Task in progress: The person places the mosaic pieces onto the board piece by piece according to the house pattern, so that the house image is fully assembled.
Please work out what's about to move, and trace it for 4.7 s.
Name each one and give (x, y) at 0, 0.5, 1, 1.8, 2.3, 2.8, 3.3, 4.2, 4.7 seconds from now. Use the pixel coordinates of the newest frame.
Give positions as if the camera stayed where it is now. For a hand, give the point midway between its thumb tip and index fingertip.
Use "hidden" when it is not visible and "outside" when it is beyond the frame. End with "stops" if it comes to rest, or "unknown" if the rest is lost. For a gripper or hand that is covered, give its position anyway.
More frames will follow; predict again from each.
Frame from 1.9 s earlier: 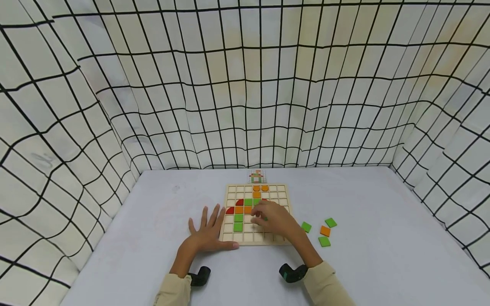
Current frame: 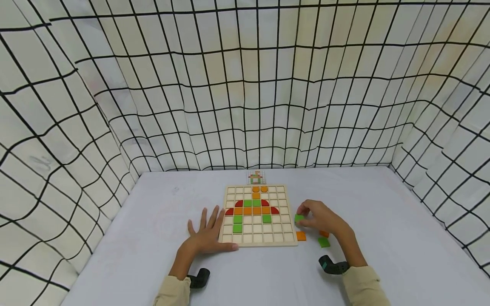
green square tile: (299, 218) (283, 223) (268, 228) stops
green square tile: (330, 223) (330, 223) (330, 223) (330, 223) (330, 223) (330, 223) (330, 223) (324, 215) (302, 205)
right hand: (288, 219) (270, 223) (257, 227) (256, 227) (257, 226) (281, 213) (314, 219) (313, 216) (291, 207)

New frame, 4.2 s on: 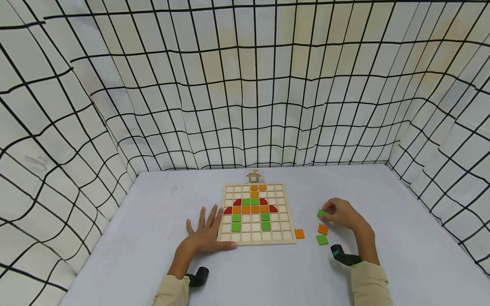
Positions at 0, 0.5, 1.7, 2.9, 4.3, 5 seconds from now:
green square tile: (322, 213) (300, 203) (239, 231) (236, 236) stops
orange square tile: (299, 234) (299, 234) (299, 234) (299, 234) (299, 233) (296, 221)
right hand: (311, 215) (290, 205) (229, 233) (228, 234) (287, 232) (283, 223)

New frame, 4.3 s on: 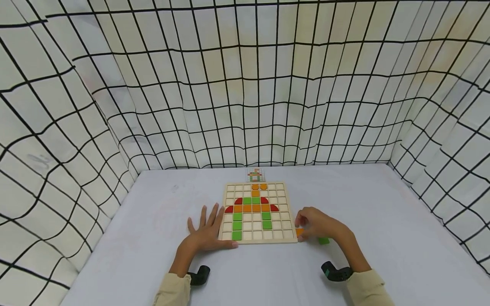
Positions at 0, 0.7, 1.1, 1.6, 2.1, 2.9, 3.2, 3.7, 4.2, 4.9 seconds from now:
orange square tile: (300, 232) (297, 221) (279, 223) (254, 230) (247, 234) stops
right hand: (288, 231) (284, 223) (266, 225) (242, 232) (235, 234) (236, 236) (237, 233) (263, 217) (306, 217) (311, 225)

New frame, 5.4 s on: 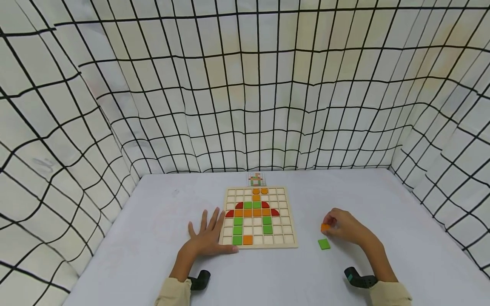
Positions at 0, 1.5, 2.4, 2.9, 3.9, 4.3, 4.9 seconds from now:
orange square tile: (325, 227) (260, 237) stops
green square tile: (324, 244) (324, 244) (324, 244) (324, 244) (324, 244) (323, 242) (316, 233)
right hand: (313, 228) (249, 238) (246, 240) (252, 235) (302, 234) (311, 239) (308, 235)

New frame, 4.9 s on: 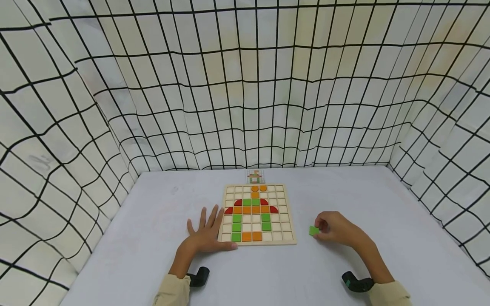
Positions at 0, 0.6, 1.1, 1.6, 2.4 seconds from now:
green square tile: (314, 230) (293, 231) (274, 233) (267, 236) (267, 236)
right hand: (306, 232) (285, 232) (266, 234) (259, 237) (259, 237)

